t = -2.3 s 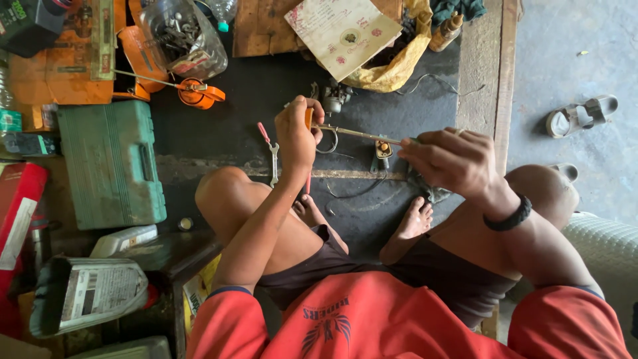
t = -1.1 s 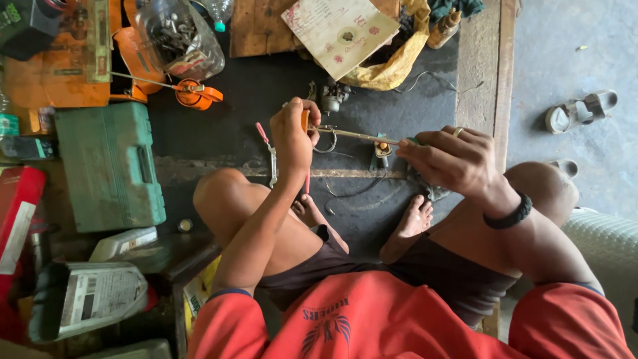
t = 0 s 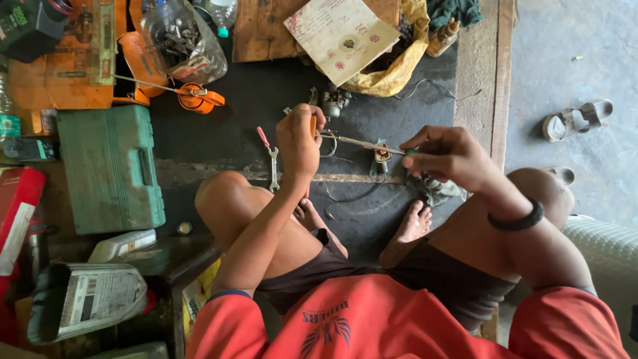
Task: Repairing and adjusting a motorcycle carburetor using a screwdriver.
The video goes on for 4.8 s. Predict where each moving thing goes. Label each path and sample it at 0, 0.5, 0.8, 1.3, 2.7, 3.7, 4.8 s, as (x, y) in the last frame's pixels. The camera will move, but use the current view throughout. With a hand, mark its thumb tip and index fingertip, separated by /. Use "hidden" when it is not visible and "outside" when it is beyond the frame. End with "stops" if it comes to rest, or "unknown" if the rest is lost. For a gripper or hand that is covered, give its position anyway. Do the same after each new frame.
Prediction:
right hand: (409, 162)/(405, 153) (409, 152)/(414, 144) (412, 159)/(407, 151) (406, 152)/(419, 142) (419, 150)/(407, 147) (402, 159)/(408, 141) (413, 162)/(405, 151)

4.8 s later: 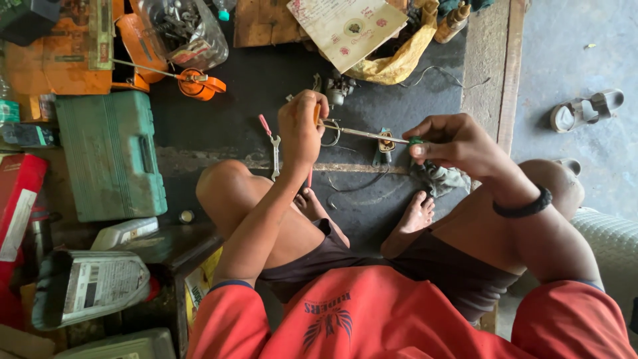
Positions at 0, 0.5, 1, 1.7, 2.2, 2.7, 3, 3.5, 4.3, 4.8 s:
left hand: (312, 95)/(324, 113) (303, 93)/(320, 110) (305, 92)/(321, 108) (304, 93)/(322, 110) (299, 92)/(320, 106) (300, 94)/(319, 110) (299, 94)/(319, 109) (305, 96)/(323, 115) stops
right hand: (416, 152)/(408, 140) (404, 150)/(416, 136) (406, 150)/(414, 131) (411, 155)/(407, 138) (404, 146)/(416, 140) (404, 152)/(416, 139) (412, 141)/(409, 143) (409, 156)/(408, 139) (407, 155)/(411, 134) (408, 151)/(410, 138)

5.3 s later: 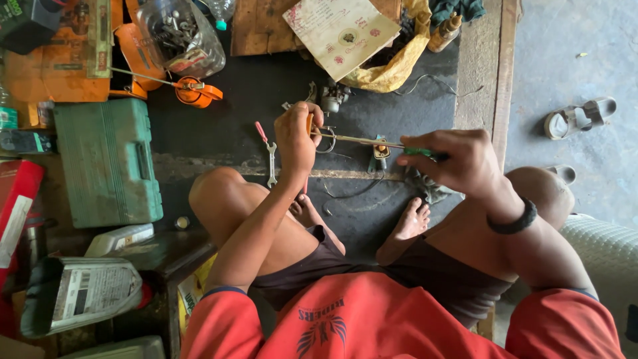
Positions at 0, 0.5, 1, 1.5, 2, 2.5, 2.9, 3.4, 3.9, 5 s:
green-handled screwdriver: (393, 145) (397, 144) (396, 142) (400, 148) (391, 137) (391, 138) (391, 141) (390, 142) (394, 138) (404, 137)
left hand: (300, 105)/(318, 122) (306, 108)/(321, 125) (304, 107)/(321, 122) (314, 113)/(326, 127) (296, 94)/(315, 113) (300, 94)/(317, 115) (304, 101)/(317, 120) (306, 105)/(316, 122) (304, 99)/(319, 119) (319, 101)/(327, 123)
right hand: (403, 161)/(408, 142) (407, 151)/(408, 143) (403, 156)/(404, 140) (412, 157)/(408, 147) (408, 145)/(412, 133) (405, 144)/(404, 136) (409, 149)/(403, 139) (403, 155)/(405, 137) (410, 158)/(420, 134) (418, 146)/(422, 135)

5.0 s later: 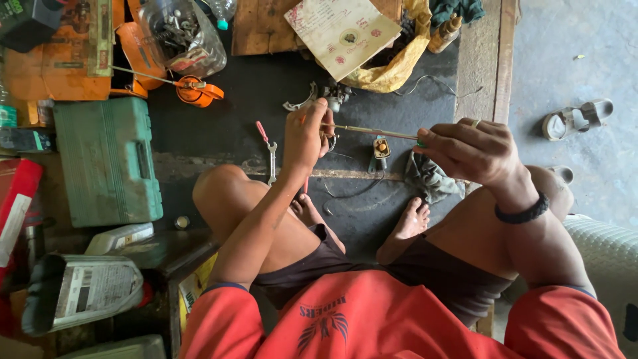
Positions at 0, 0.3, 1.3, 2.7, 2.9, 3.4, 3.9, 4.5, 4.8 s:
green-handled screwdriver: (405, 137) (404, 137) (405, 136) (404, 136) (404, 137) (404, 138) (405, 130) (404, 131) (410, 121)
left hand: (320, 100)/(328, 123) (320, 101)/(328, 124) (323, 101)/(330, 124) (324, 102)/(331, 124) (323, 102)/(331, 122) (324, 101)/(332, 122) (319, 96)/(331, 114) (298, 87)/(317, 106) (313, 97)/(320, 107)
right hand: (418, 146)/(423, 134) (416, 149)/(422, 136) (423, 155)/(430, 132) (418, 149)/(421, 139) (416, 150)/(421, 133) (419, 150)/(420, 131) (427, 145)/(433, 127) (423, 143)/(430, 125) (430, 132)/(436, 117)

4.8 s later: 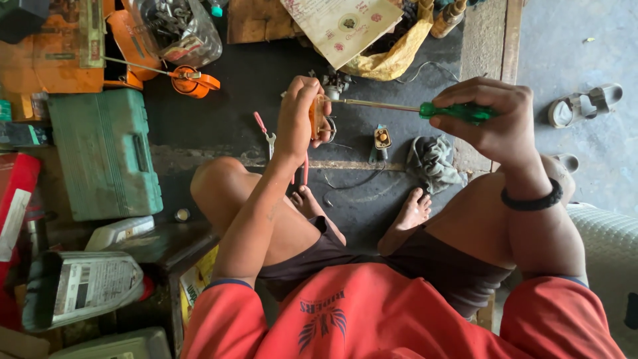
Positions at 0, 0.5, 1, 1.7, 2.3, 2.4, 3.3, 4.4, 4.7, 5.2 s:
green-handled screwdriver: (412, 109) (412, 108) (410, 108) (424, 100) (464, 66) (460, 69) (445, 79) (439, 80) (436, 82) (396, 103)
orange plastic cover with two screws: (317, 117) (317, 115) (317, 115) (317, 109) (320, 108) (322, 107) (326, 103) (333, 108) (335, 110) (347, 117)
left hand: (311, 83)/(318, 94) (313, 77)/(320, 94) (309, 74)/(324, 98) (349, 105)/(337, 101) (321, 93)/(325, 82) (307, 89)/(322, 86) (350, 108)/(319, 77) (336, 115)/(320, 75) (340, 118)/(322, 76) (355, 129)/(337, 81)
right hand: (433, 120)/(440, 104) (429, 119)/(439, 109) (425, 118)/(432, 109) (439, 102)/(445, 99) (471, 85)/(480, 63) (469, 85)/(477, 66) (454, 93)/(462, 72) (450, 94)/(458, 74) (448, 96)/(453, 75) (419, 113)/(402, 100)

